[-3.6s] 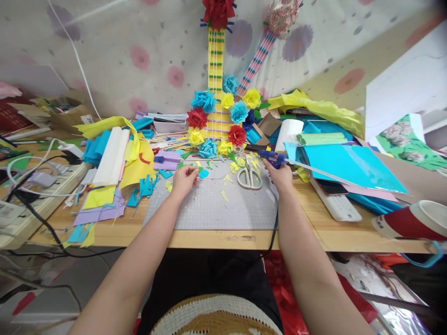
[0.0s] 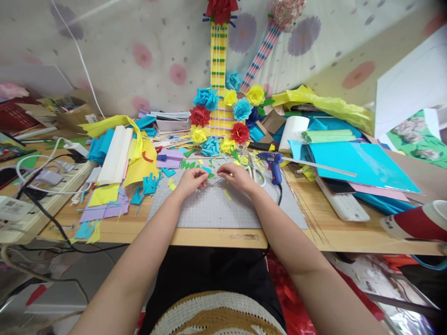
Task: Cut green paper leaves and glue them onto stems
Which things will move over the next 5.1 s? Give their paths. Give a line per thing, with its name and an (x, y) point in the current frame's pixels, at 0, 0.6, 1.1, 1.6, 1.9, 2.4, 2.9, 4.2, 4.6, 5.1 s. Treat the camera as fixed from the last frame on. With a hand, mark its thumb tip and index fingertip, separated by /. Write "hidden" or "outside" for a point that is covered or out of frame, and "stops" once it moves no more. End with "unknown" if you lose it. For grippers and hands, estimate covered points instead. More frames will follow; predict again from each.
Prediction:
left hand: (213, 175)/(208, 177) (213, 173)/(208, 176) (209, 166)/(208, 177) (209, 166)/(209, 177) (208, 166)/(209, 177) (206, 167)/(200, 166) (194, 164)/(184, 158) (186, 158)/(189, 155) (215, 172)/(219, 174) (208, 172)/(209, 170)
right hand: (219, 174)/(218, 175) (219, 174)/(219, 177) (217, 175)/(216, 177) (216, 175)/(215, 177) (216, 175)/(215, 178) (217, 172)/(217, 174) (218, 169)/(219, 169) (230, 169)/(228, 169) stops

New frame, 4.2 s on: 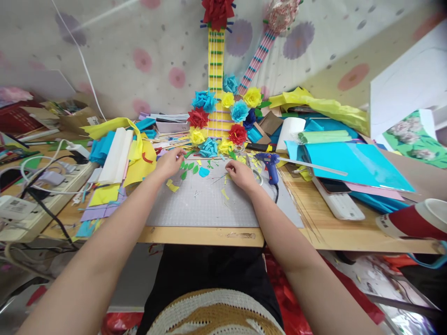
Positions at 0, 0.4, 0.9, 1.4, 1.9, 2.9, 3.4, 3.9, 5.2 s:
folded green crepe paper: (324, 137) (324, 137) (324, 137) (324, 137) (324, 137) (324, 137) (337, 130) (320, 108) (179, 180)
clear plastic wrapper: (324, 137) (324, 137) (324, 137) (324, 137) (324, 137) (324, 137) (337, 130) (320, 108) (179, 180)
left hand: (184, 158)/(187, 156) (213, 173)/(217, 174) (206, 172)/(207, 171) (202, 157)/(200, 171) (200, 158)/(205, 154) (198, 160)/(199, 164) (199, 151)/(198, 163) (210, 155)/(210, 159) (173, 194)/(178, 188)
right hand: (228, 169)/(226, 170) (228, 171)/(225, 171) (228, 170)/(225, 171) (229, 170)/(226, 170) (228, 166)/(225, 167) (256, 151)/(258, 152) (304, 145)/(293, 130) (294, 128)/(287, 120) (204, 161)/(213, 159)

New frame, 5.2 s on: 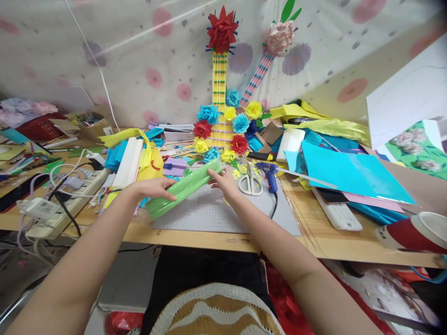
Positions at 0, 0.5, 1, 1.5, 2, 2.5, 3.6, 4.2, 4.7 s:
folded green crepe paper: (184, 188) (194, 193) (194, 196) (201, 181) (199, 183) (221, 205) (226, 210) (227, 212) (226, 199)
clear plastic wrapper: (184, 188) (194, 193) (194, 196) (201, 181) (199, 183) (221, 205) (226, 210) (227, 212) (226, 199)
left hand: (179, 200)/(183, 194) (183, 202)/(185, 187) (189, 201)/(190, 191) (204, 186)/(202, 169) (165, 162)/(161, 165) (195, 170)/(184, 167) (197, 172)/(191, 175) (196, 168)/(196, 172) (195, 176)/(190, 180)
right hand: (207, 170)/(216, 168) (216, 181)/(229, 183) (223, 174)/(226, 182) (232, 168)/(233, 176) (233, 180)/(238, 188) (188, 162)/(191, 168) (190, 165)/(195, 172) (194, 165)/(198, 170) (215, 151)/(216, 156)

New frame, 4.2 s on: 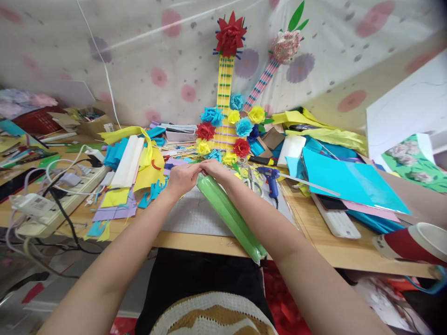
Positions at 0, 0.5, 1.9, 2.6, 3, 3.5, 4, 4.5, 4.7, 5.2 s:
folded green crepe paper: (230, 216) (230, 202) (196, 191) (178, 166) (177, 165) (148, 164) (168, 161) (206, 182) (210, 184) (206, 185)
clear plastic wrapper: (230, 216) (230, 202) (194, 199) (187, 210) (218, 225) (234, 202) (170, 207) (98, 219) stops
left hand: (199, 170)/(199, 173) (198, 177)/(192, 181) (204, 169)/(203, 162) (183, 150)/(182, 145) (165, 132)/(162, 132) (138, 127)/(146, 131) (149, 117)/(163, 125) (194, 150)/(202, 154) (199, 159)/(204, 160) (206, 165)/(201, 160)
right hand: (197, 166)/(200, 172) (218, 153)/(218, 159) (217, 150)/(220, 148) (181, 172)/(186, 157) (202, 204)/(191, 180) (220, 174)/(220, 167) (157, 201)/(159, 197) (203, 175)/(202, 172) (209, 176)/(203, 173) (201, 184)/(201, 173)

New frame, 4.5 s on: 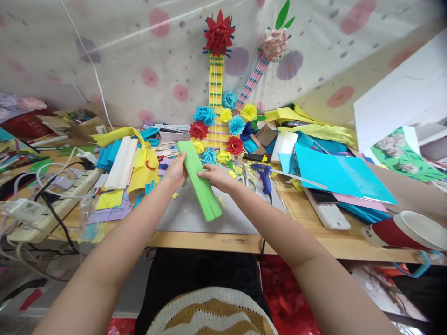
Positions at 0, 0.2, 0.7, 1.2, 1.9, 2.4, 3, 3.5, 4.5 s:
folded green crepe paper: (200, 181) (203, 182) (200, 183) (204, 185) (204, 185) (198, 189) (194, 186) (201, 184) (187, 177)
left hand: (187, 149)/(195, 153) (192, 158)/(196, 159) (199, 163)/(194, 158) (199, 164)/(198, 164) (186, 168)/(193, 163) (187, 169)/(199, 163) (189, 164)/(196, 162) (193, 163)/(199, 164) (188, 164)/(182, 154)
right hand: (196, 174)/(195, 171) (202, 174)/(197, 172) (194, 182)/(195, 171) (206, 171)/(201, 172) (220, 169)/(221, 171) (203, 172)/(207, 168) (210, 159)/(206, 165) (203, 180)/(201, 170) (234, 178)/(237, 179)

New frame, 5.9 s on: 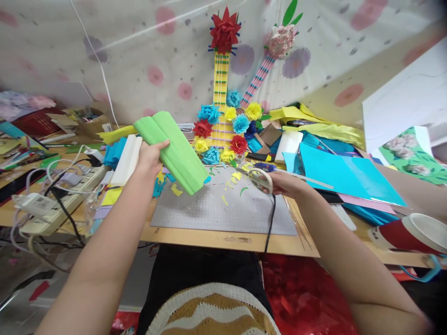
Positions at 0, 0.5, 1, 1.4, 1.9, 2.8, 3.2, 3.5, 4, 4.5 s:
white-handled scissors: (256, 177) (241, 170) (231, 186) (220, 183) stops
folded green crepe paper: (172, 154) (178, 154) (166, 152) (173, 156) (171, 158) (177, 164) (177, 167) (181, 170) (185, 171) (188, 172)
left hand: (171, 141)/(163, 130) (176, 143)/(171, 136) (160, 142)/(154, 137) (164, 147)/(159, 142) (163, 148)/(160, 143) (169, 156)/(165, 150) (169, 159)/(164, 155) (173, 163)/(170, 158) (176, 166)/(171, 159) (179, 166)/(176, 159)
right hand: (256, 178)/(262, 184) (237, 186)/(237, 180) (234, 196)/(236, 200) (225, 191)/(224, 198) (224, 196)/(226, 195) (221, 194)/(226, 194) (222, 195)/(226, 195) (221, 194)/(225, 193) (221, 194)/(226, 193) (219, 190)/(227, 191)

